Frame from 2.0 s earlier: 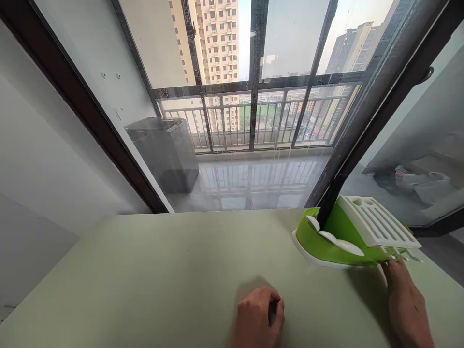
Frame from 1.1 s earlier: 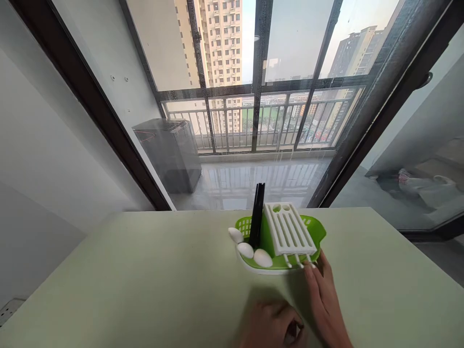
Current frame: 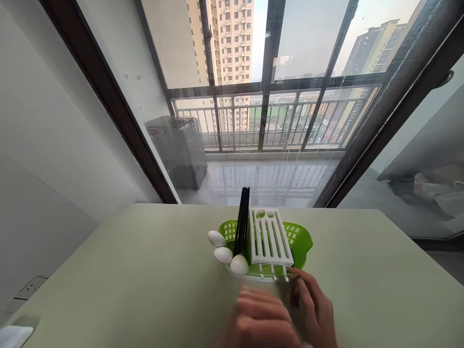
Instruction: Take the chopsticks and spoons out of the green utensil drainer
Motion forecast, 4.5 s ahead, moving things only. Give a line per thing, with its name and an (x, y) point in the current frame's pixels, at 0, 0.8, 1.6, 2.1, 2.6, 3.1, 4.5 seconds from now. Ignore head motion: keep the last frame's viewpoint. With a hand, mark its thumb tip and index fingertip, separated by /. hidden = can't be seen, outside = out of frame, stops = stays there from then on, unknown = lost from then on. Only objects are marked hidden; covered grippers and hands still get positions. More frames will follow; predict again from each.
bunch of black chopsticks: (243, 220) (240, 225) (229, 224) (222, 223) (222, 232) (220, 232) (126, 318)
left hand: (308, 347)/outside (254, 207)/(252, 203) (238, 197)/(237, 201) (220, 190)/(219, 196) (228, 202)/(231, 209) (224, 197)/(226, 206) (171, 259)/(160, 272)
right hand: (299, 283)/(289, 273) (274, 299)/(277, 313) stops

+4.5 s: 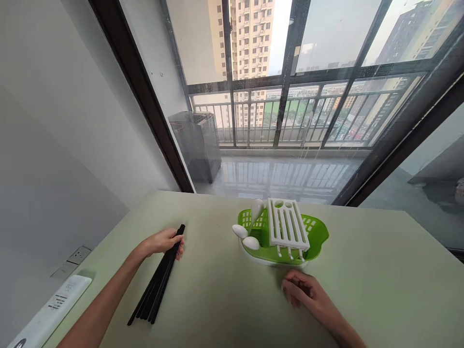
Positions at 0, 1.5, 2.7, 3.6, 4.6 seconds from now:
bunch of black chopsticks: (159, 277) (152, 296) (148, 309) stops
bunch of white spoons: (249, 230) (249, 230) hidden (257, 229) (198, 218)
left hand: (191, 238)/(181, 248) (175, 250)/(172, 250) (267, 241)/(271, 201) (261, 231)/(262, 224) (177, 190)/(180, 203)

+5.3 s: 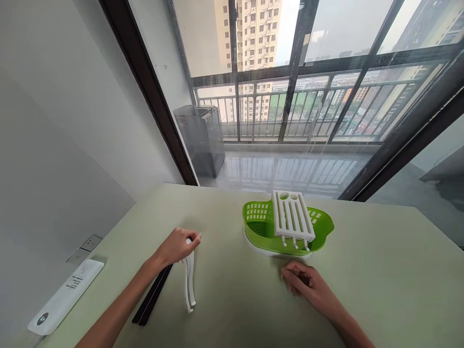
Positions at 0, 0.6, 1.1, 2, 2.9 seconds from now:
green utensil drainer: (287, 227) (287, 227) (287, 227) (237, 208) (193, 204)
bunch of white spoons: (189, 274) (183, 288) stops
left hand: (201, 237)/(189, 249) (204, 245)/(201, 254) (213, 234)/(209, 232) (239, 213)/(240, 205) (231, 275)/(238, 266)

